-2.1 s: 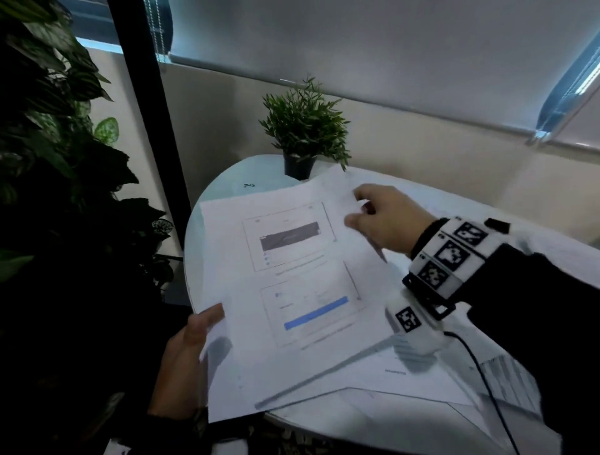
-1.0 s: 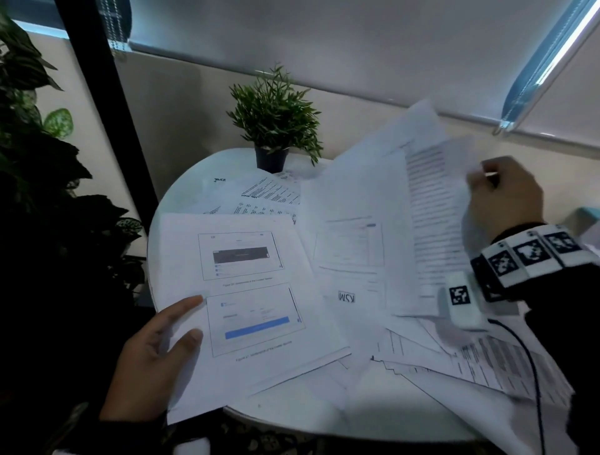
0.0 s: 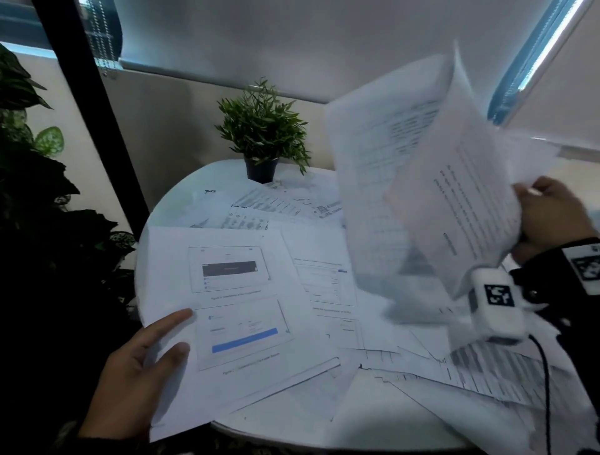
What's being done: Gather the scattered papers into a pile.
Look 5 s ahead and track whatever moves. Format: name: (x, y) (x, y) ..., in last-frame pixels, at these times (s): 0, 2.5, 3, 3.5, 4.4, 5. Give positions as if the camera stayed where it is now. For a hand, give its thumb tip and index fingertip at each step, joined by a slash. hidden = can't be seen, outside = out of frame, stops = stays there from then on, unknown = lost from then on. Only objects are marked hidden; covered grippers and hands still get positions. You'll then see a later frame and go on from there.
paper stack with blue-bar screenshot page: (234, 319) hidden (219, 341) (223, 340) (200, 366) (222, 360)
bunch of sheets with KSM logo: (431, 183) (264, 312) (223, 332) (227, 331) hidden hidden
table sheet marked TASK LIST: hidden hidden hidden hidden (256, 337) (208, 326)
right hand: (502, 182)/(509, 177) (291, 291)/(284, 250) (406, 286)/(445, 260) (458, 290)/(478, 265) (214, 379)/(176, 361) (438, 299)/(464, 276)

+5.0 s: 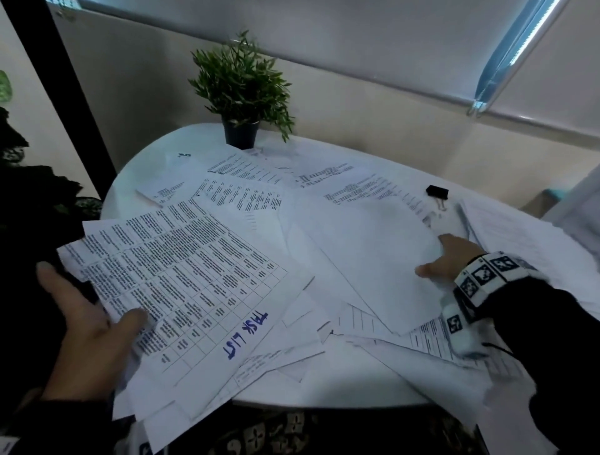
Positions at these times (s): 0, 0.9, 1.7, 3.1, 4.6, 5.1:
paper stack with blue-bar screenshot page: (197, 328) (178, 336) (356, 212) hidden hidden hidden
table sheet marked TASK LIST: (183, 296) (120, 278) hidden hidden hidden hidden
printed table sheet: hidden (230, 288) (350, 223) (518, 242) (523, 255) (523, 255)
checklist grid sheet: (375, 258) (375, 258) hidden (359, 257) (407, 275) (402, 301)
printed table sheet: (239, 200) (239, 200) (239, 200) (239, 200) (239, 200) (248, 218)
left hand: (108, 327)/(82, 312) (167, 282)/(177, 282) (315, 213)/(290, 175) (311, 292)/(319, 246) (339, 233)/(336, 217) (277, 249)/(270, 232)
right hand: (412, 269)/(438, 248) (152, 368)/(162, 312) (411, 205)/(426, 167) (476, 245)/(471, 226) (458, 278)/(470, 249) (445, 295)/(440, 273)

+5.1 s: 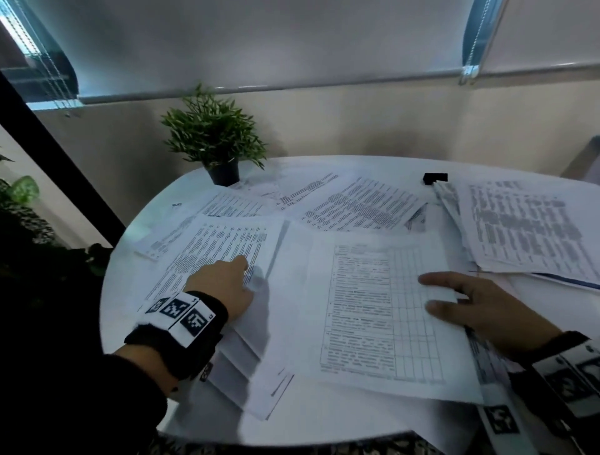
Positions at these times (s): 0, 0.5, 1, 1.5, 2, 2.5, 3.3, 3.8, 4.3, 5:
checklist grid sheet: (380, 314) (384, 323) (448, 370) hidden hidden hidden hidden hidden hidden hidden
printed table sheet: (216, 258) (303, 256) (428, 283) (473, 275) (456, 277) (449, 288) hidden hidden hidden hidden
printed table sheet: hidden hidden (289, 269) (302, 274) (313, 261) (290, 194) (447, 310) (528, 238) (568, 253) outside
left hand: (248, 281)/(244, 265) (299, 290)/(324, 273) (429, 363)/(447, 369) (328, 318)/(289, 275) (310, 271)/(300, 276) (211, 154)/(227, 142) (408, 191)/(414, 183) (403, 231)/(367, 178) (413, 236)/(396, 202) (380, 217)/(379, 212)
right hand: (423, 302)/(414, 278) (441, 325)/(434, 291) (432, 290)/(428, 273) (508, 280)/(572, 232) (489, 283)/(487, 257) (475, 295)/(477, 263) (456, 303)/(456, 275) (523, 269)/(558, 220) (535, 262)/(597, 225) outside

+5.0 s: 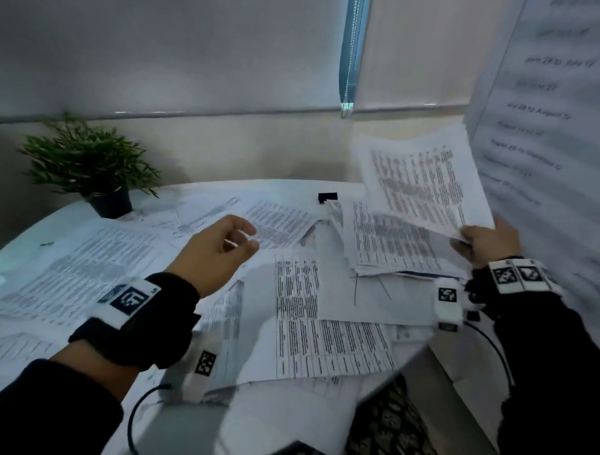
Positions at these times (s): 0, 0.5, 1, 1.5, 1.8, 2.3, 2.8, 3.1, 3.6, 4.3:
printed table sheet: (422, 183) (414, 229) (416, 236) (387, 245) stops
sheet with red letter A: (370, 286) (370, 286) (378, 291) (259, 184) (304, 152) (373, 190) (272, 233) hidden hidden hidden
printed table sheet: (314, 319) (314, 319) (314, 319) (314, 319) (314, 319) (322, 314) (294, 188) (284, 263) (274, 299) (410, 230)
printed table sheet: (277, 225) (277, 225) (277, 225) (277, 225) (277, 225) (277, 225) hidden hidden hidden (267, 233)
left hand: (258, 238)/(256, 233) (308, 268)/(296, 267) (340, 283)/(323, 280) (224, 182)/(222, 188) (244, 176)/(252, 199) (280, 301)/(262, 297) (220, 219)/(227, 197) (244, 248)/(248, 232) (221, 279)/(230, 268) (278, 278)/(251, 240)
right hand: (461, 230)/(471, 219) (467, 249)/(471, 242) (413, 245)/(426, 219) (350, 213)/(355, 225) (352, 192)/(357, 176) (407, 211)/(438, 173) (318, 213)/(353, 186) (313, 275)/(320, 260) (306, 289)/(316, 279) (444, 245)/(455, 230)

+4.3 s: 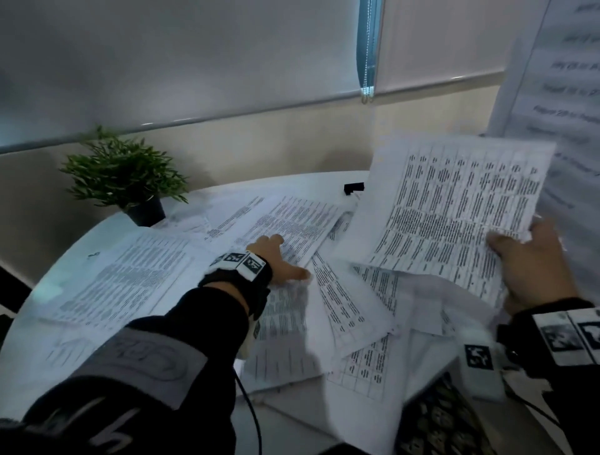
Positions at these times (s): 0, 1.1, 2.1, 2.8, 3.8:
printed table sheet: (295, 230) (412, 263) hidden hidden hidden
table sheet marked HR: (234, 220) (264, 226) (382, 237) hidden hidden
printed table sheet: (122, 280) (122, 280) (126, 274) (310, 273) (312, 282)
left hand: (310, 275)/(280, 237) (280, 275)/(262, 256) (175, 298)/(149, 273) (328, 270)/(354, 246) (277, 245)/(268, 238)
right hand: (490, 229)/(502, 211) (440, 274)/(475, 236) (417, 254)/(454, 211) (352, 245)/(339, 265) (369, 274)/(377, 230)

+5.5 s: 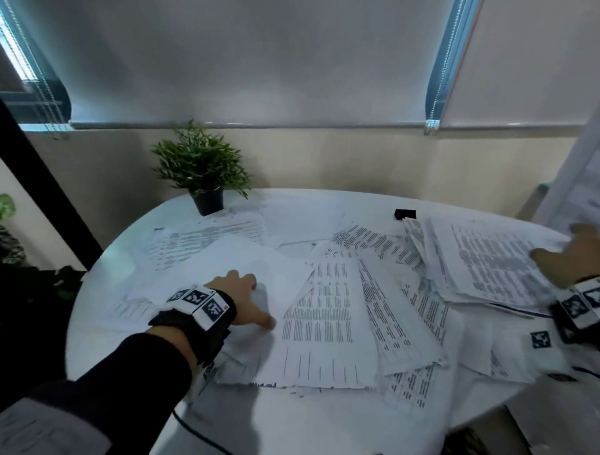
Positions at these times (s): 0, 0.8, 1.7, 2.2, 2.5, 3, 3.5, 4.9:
printed table sheet: (492, 263) (508, 264) (508, 264) (508, 264) (508, 264) (508, 264) hidden hidden
table sheet marked TASK LIST: (230, 281) (301, 261) (412, 255) (405, 193) (352, 230) (361, 228) (477, 193) (489, 264)
printed table sheet: (319, 324) (319, 324) (316, 318) (304, 245) (278, 209) hidden hidden hidden
table sheet marked Admin: (394, 310) (394, 310) (394, 310) (394, 310) (394, 310) (394, 310) (394, 310) (336, 316)
left hand: (277, 322)/(254, 284) (259, 279)/(262, 276) (278, 313)/(256, 313) (274, 245)/(260, 233) (296, 244)/(288, 226) (313, 229)/(303, 215) (296, 266)/(270, 262) (291, 294)/(284, 288)
right hand: (523, 256)/(569, 238) (339, 286)/(343, 230) (457, 253)/(454, 262) (432, 217)/(423, 212) (399, 247)/(417, 220) (397, 259)/(409, 219) (533, 239)/(542, 229) (360, 305)/(384, 296)

